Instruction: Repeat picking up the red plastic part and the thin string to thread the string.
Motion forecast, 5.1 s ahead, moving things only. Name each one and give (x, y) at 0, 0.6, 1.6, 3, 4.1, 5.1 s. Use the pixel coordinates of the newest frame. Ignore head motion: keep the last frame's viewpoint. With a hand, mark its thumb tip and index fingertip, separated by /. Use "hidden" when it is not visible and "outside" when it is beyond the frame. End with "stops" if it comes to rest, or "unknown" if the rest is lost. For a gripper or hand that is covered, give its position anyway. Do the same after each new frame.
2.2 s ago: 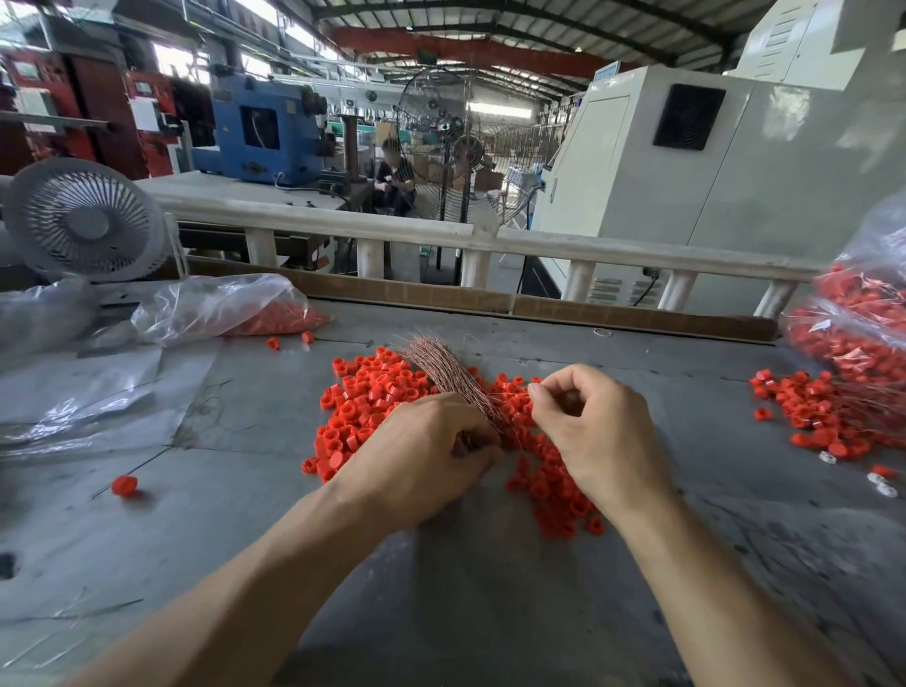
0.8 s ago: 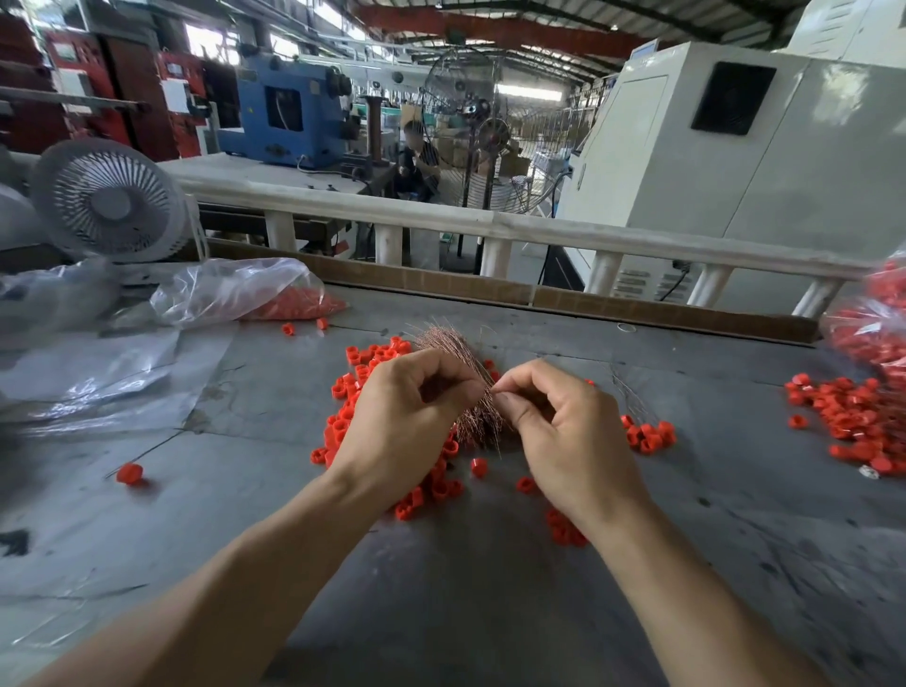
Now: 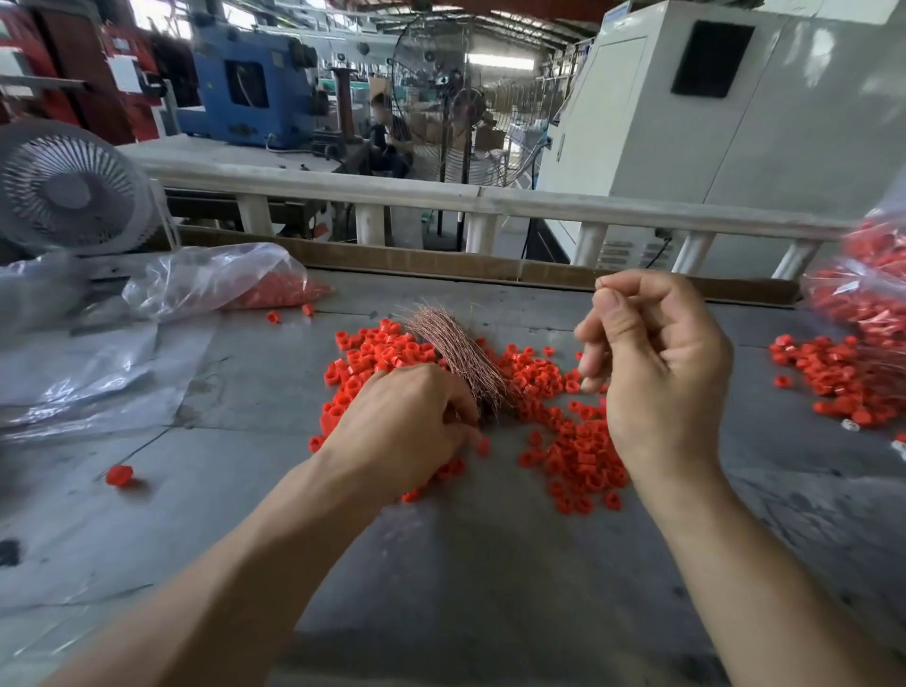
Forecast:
red plastic cap: (481, 445) hidden (480, 356) (494, 359) (495, 359) (486, 351)
thin copper-colored string: (596, 293) (532, 344) (499, 355) (501, 377) (508, 372) (510, 361)
left hand: (482, 428)/(473, 415) (505, 438)/(501, 422) (485, 375)/(487, 345) (487, 375)/(494, 348) (482, 373)/(493, 353) (481, 363)/(486, 347)
right hand: (610, 289)/(607, 291) (541, 341)/(536, 348) (511, 352)/(506, 360) (508, 365)/(505, 377) (515, 363)/(504, 367) (531, 364)/(523, 358)

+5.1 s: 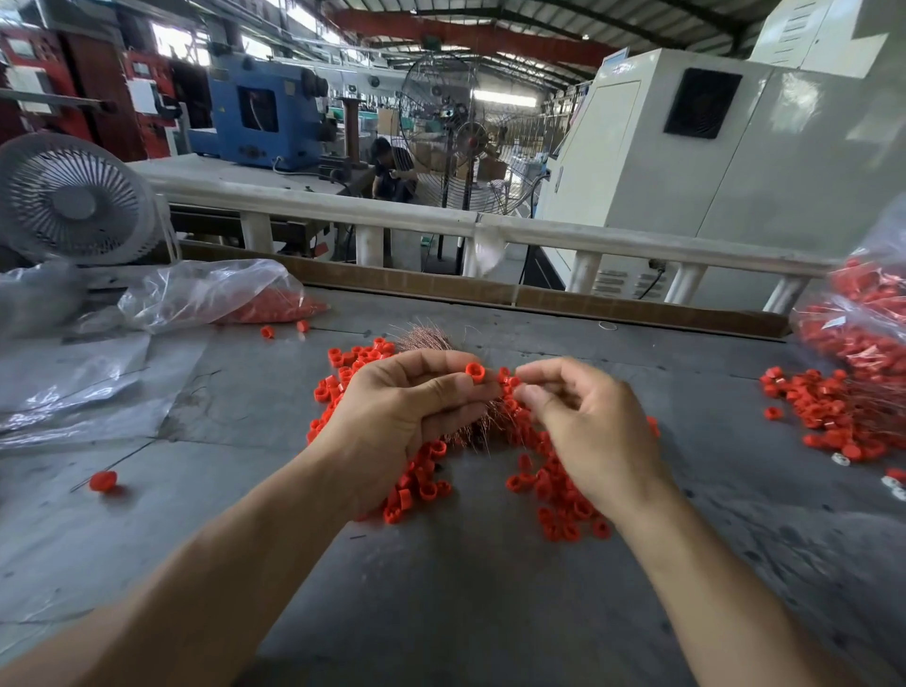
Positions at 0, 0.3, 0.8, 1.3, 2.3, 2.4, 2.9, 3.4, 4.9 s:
red plastic cap: (476, 371) (474, 377) (478, 383) (479, 383) (482, 385) (482, 385) (492, 393) (493, 395) (494, 402)
small red plastic insert: hidden hidden hidden hidden hidden (543, 431) (510, 384) (496, 388) (496, 398)
left hand: (471, 383)/(477, 368) (472, 389)/(474, 372) (477, 392)/(477, 378) (477, 390)/(478, 377) (481, 391)/(479, 380) (480, 391)/(480, 380) (489, 399)/(494, 388) (494, 401)/(499, 392) (491, 408)/(500, 400)
right hand: (522, 386)/(514, 380) (536, 437)/(540, 429) (529, 486)/(532, 478) (533, 462)/(544, 456) (531, 449)/(537, 452) (537, 425)/(541, 434) (517, 393)/(512, 378) (501, 392)/(500, 379) (505, 405)/(500, 399)

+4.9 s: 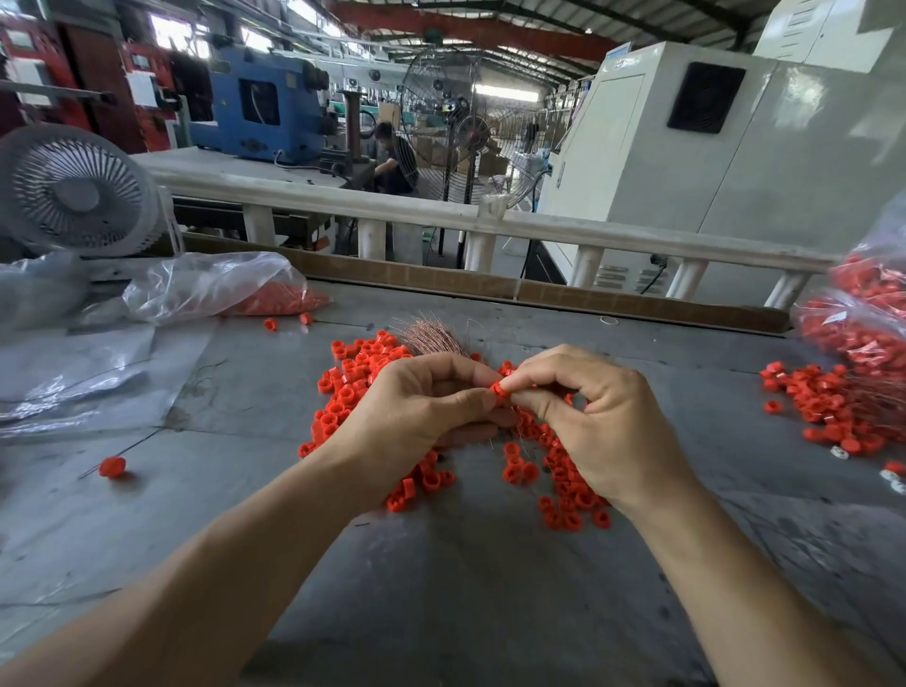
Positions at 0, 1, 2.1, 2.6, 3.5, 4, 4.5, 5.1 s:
red plastic cap: (498, 392) (487, 375) (487, 371) (485, 369) (488, 354) (505, 344) (483, 362) (492, 384)
small red plastic insert: (500, 388) (487, 372) (487, 369) (485, 367) (488, 352) (505, 343) (483, 361) (492, 384)
left hand: (495, 398)/(504, 390) (481, 381)/(493, 380) (476, 370)/(494, 378) (474, 363)/(490, 373) (477, 357)/(489, 364) (464, 348)/(483, 358) (466, 343)/(484, 370) (442, 348)/(456, 352)
right hand: (509, 396)/(504, 389) (482, 393)/(492, 368) (493, 376)/(496, 365) (483, 379)/(494, 365) (485, 359)/(490, 356) (498, 347)/(509, 344) (470, 373)/(483, 353) (488, 394)/(485, 381)

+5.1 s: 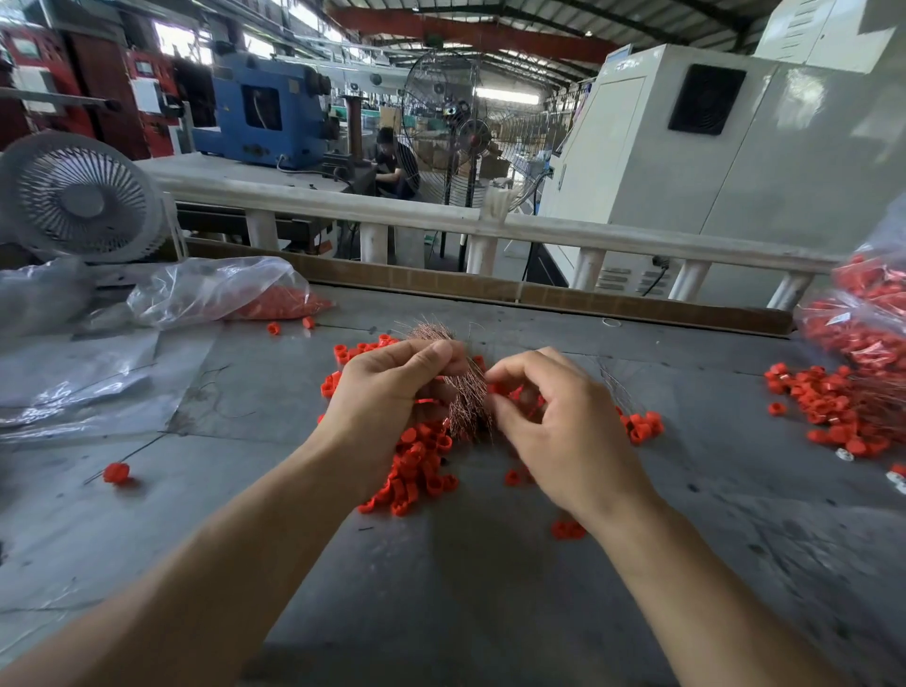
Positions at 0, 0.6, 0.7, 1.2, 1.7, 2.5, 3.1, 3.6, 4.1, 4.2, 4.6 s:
red plastic cap: (494, 388) (614, 413) (613, 413) hidden hidden hidden hidden hidden hidden hidden hidden
thin copper-colored string: (478, 377) (611, 386) (611, 387) hidden hidden hidden hidden hidden hidden hidden hidden
small red plastic insert: (494, 388) (614, 413) (613, 413) hidden hidden hidden hidden hidden hidden hidden hidden
left hand: (444, 352)/(458, 355) (430, 363)/(449, 360) (430, 363)/(450, 359) (429, 361)/(449, 359) (429, 364)/(449, 361) (433, 367)/(452, 367) (431, 399)/(420, 387) (414, 397)/(418, 395) (469, 384)/(471, 373) (489, 394)/(485, 369) (474, 387)/(479, 370)
right hand: (491, 398)/(487, 384) (620, 405)/(622, 398) (615, 409)/(623, 398) (512, 481)/(525, 451) (597, 381)/(592, 374) (625, 414)/(631, 421) (541, 409)/(536, 400) (564, 396)/(561, 401) (522, 365)/(523, 377) (497, 372)/(502, 384) (517, 381)/(520, 397)

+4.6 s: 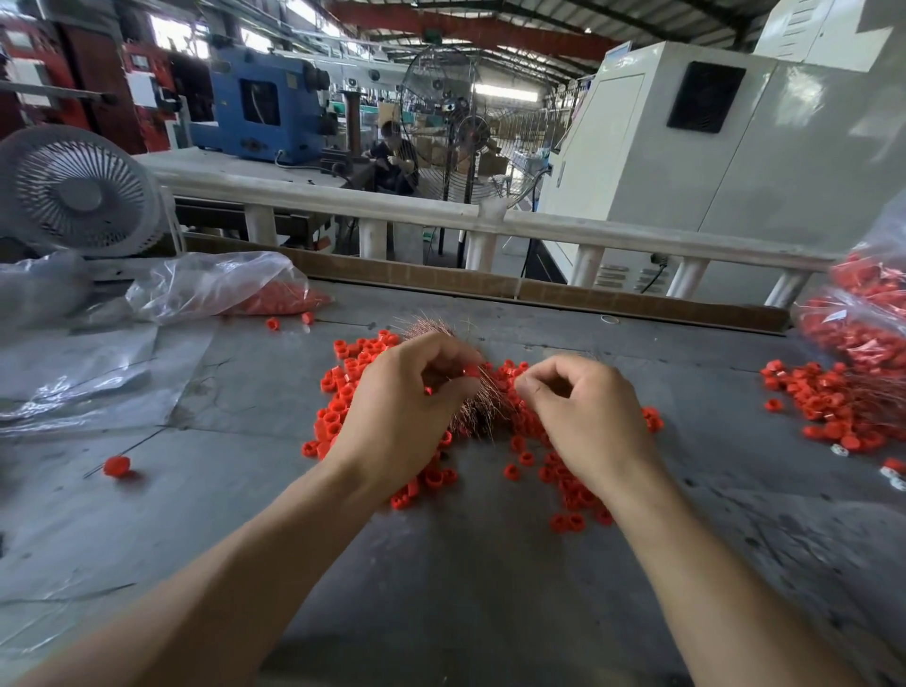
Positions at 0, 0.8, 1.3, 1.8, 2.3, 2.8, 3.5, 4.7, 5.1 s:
red plastic cap: (471, 371) (478, 368) (481, 372) (479, 359) (473, 350) (479, 358) (479, 362) (486, 363) (488, 358)
thin copper-colored string: (503, 380) (509, 371) (525, 345) (530, 349) (504, 357) (496, 363) (492, 371) (493, 379) (495, 378)
left hand: (473, 382)/(479, 365) (473, 383)/(482, 356) (494, 386)/(469, 373) (485, 369)/(485, 348) (464, 360)/(479, 337) (477, 368)/(482, 337) (492, 380)/(484, 353) (473, 369)/(485, 351) (480, 366)/(492, 349)
right hand: (517, 376)/(519, 392) (525, 368)/(524, 379) (582, 335)/(584, 337) (542, 342)/(542, 337) (522, 354)/(508, 338) (507, 359)/(496, 350) (498, 366)/(493, 355) (502, 367)/(491, 361) (513, 365)/(495, 356)

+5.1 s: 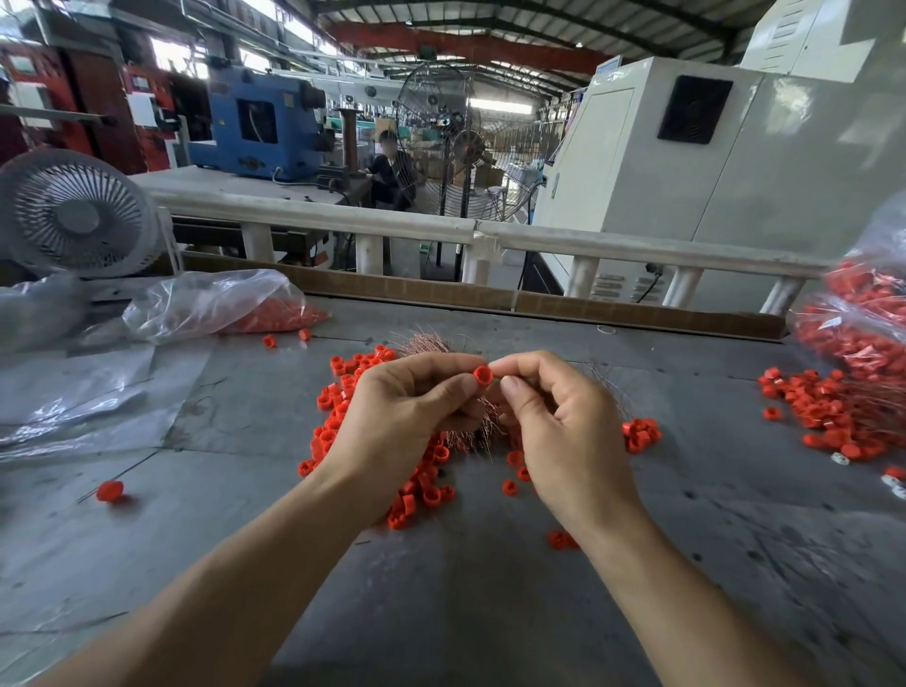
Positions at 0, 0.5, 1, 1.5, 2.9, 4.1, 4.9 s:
left hand: (474, 383)/(487, 365) (471, 375)/(481, 365) (464, 374)/(474, 369) (463, 376)/(471, 368) (470, 382)/(477, 374) (480, 390)/(494, 383) (470, 386)/(484, 390)
right hand: (508, 380)/(490, 372) (496, 382)/(518, 329) (499, 397)/(491, 351) (547, 420)/(549, 411) (503, 388)/(499, 386) (495, 395)/(490, 386) (485, 390)/(487, 381)

